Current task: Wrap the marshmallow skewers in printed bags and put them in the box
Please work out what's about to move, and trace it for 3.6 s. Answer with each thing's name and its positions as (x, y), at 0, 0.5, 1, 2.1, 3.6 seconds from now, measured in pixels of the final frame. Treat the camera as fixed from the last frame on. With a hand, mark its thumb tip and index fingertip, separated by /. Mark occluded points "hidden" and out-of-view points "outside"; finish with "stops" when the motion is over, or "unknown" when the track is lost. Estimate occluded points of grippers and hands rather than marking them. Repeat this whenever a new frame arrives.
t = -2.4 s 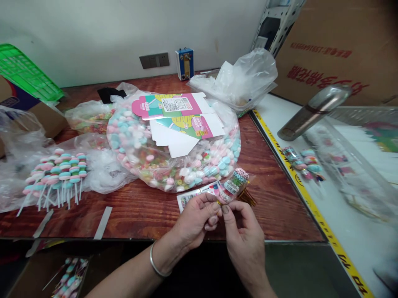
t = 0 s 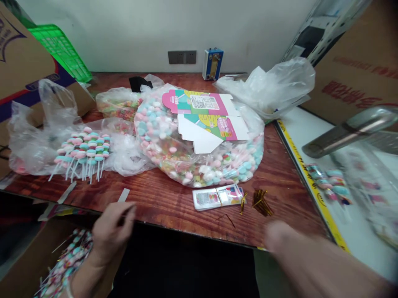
clear printed bag: hidden (228, 193) (256, 189) (190, 194) (75, 182)
left hand: (131, 213)/(133, 206) (214, 205)/(220, 193) (218, 207)/(225, 193) (190, 182)/(189, 185) (73, 175)/(75, 181)

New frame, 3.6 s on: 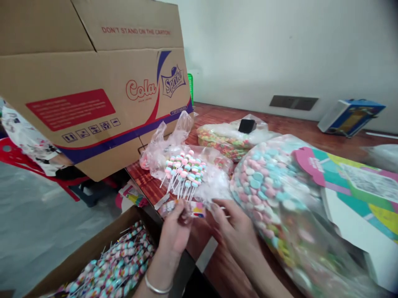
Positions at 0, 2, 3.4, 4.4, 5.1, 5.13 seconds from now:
clear printed bag: (185, 209) outside outside hidden hidden hidden

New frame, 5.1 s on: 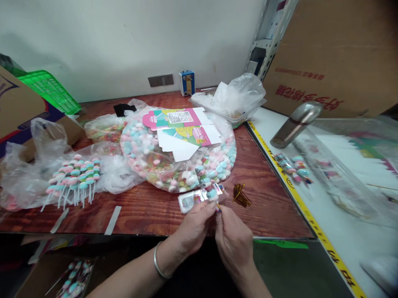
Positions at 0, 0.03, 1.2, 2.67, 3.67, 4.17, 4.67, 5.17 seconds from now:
clear printed bag: (208, 189) (208, 190) (224, 208) (193, 238) (109, 236) hidden hidden hidden
pastel marshmallow skewer: (209, 190) (209, 192) (224, 208) (194, 237) (109, 236) hidden hidden hidden
clear printed bag: hidden hidden hidden hidden hidden (200, 197) (207, 193) (210, 194)
left hand: (217, 203)/(226, 201) (216, 205)/(226, 204) (204, 211)/(207, 213) (213, 207)/(211, 215) (124, 241)/(134, 229) (132, 245)/(133, 244) (205, 204)/(206, 196) (205, 205)/(206, 196)
right hand: (217, 211)/(214, 215) (215, 213)/(213, 221) (216, 207)/(217, 216) (212, 210)/(213, 218) (208, 198)/(208, 193) (209, 195)/(209, 195) (211, 195)/(212, 194) (209, 192)/(212, 190)

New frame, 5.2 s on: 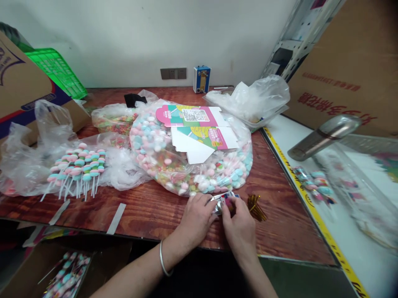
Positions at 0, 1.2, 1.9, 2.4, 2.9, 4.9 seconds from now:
clear printed bag: (223, 204) hidden (197, 201) (187, 204) (60, 203) (175, 194)

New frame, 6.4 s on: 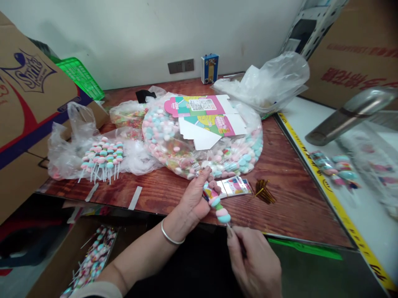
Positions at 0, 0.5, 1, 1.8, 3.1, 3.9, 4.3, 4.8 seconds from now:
clear printed bag: (205, 181) (206, 180) (217, 189) (222, 187) (214, 170) (239, 190) (246, 179) (246, 179)
pastel marshmallow skewer: (216, 202) (216, 200) (217, 189) (222, 187) (214, 170) (239, 190) (246, 179) (246, 179)
gold twist tie: hidden hidden hidden hidden (255, 194) (230, 198) (229, 191) (230, 191)
left hand: (210, 167)/(208, 172) (210, 165)/(212, 171) (227, 180)/(227, 186) (234, 191)/(242, 183) (210, 180)/(209, 179) (223, 198)/(232, 193) (233, 189)/(232, 191) (229, 188)/(232, 188)
right hand: (230, 234)/(228, 237) (226, 227)/(228, 239) (229, 210)/(222, 214) (230, 208)/(227, 200) (261, 200)/(258, 204) (231, 202)/(228, 209) (234, 195)/(236, 193) (232, 192)/(229, 196)

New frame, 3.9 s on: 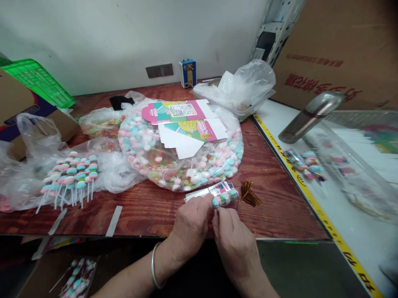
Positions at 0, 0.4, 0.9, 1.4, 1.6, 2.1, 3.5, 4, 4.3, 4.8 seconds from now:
clear printed bag: (225, 199) (230, 187) (230, 187) (226, 184) (230, 187) (231, 185) (121, 227) outside hidden hidden
pastel marshmallow skewer: (225, 199) (230, 187) (230, 187) (226, 184) (230, 187) (231, 185) (121, 227) outside hidden hidden
gold twist tie: (216, 209) (215, 201) (216, 202) (213, 199) (213, 198) (213, 199) hidden hidden hidden hidden
left hand: (210, 210)/(218, 203) (218, 200)/(218, 200) (214, 199)/(218, 197) (207, 199)/(215, 193) (209, 200)/(217, 193) (211, 199)/(220, 192) (136, 234)/(136, 233) (49, 277)/(50, 281) unknown
right hand: (218, 214)/(216, 222) (220, 205)/(222, 203) (218, 203)/(215, 206) (209, 203)/(209, 202) (212, 201)/(211, 206) (213, 203)/(213, 205) (215, 204)/(213, 200) (219, 196)/(218, 194) (218, 195)/(218, 195) (222, 195)/(224, 190)

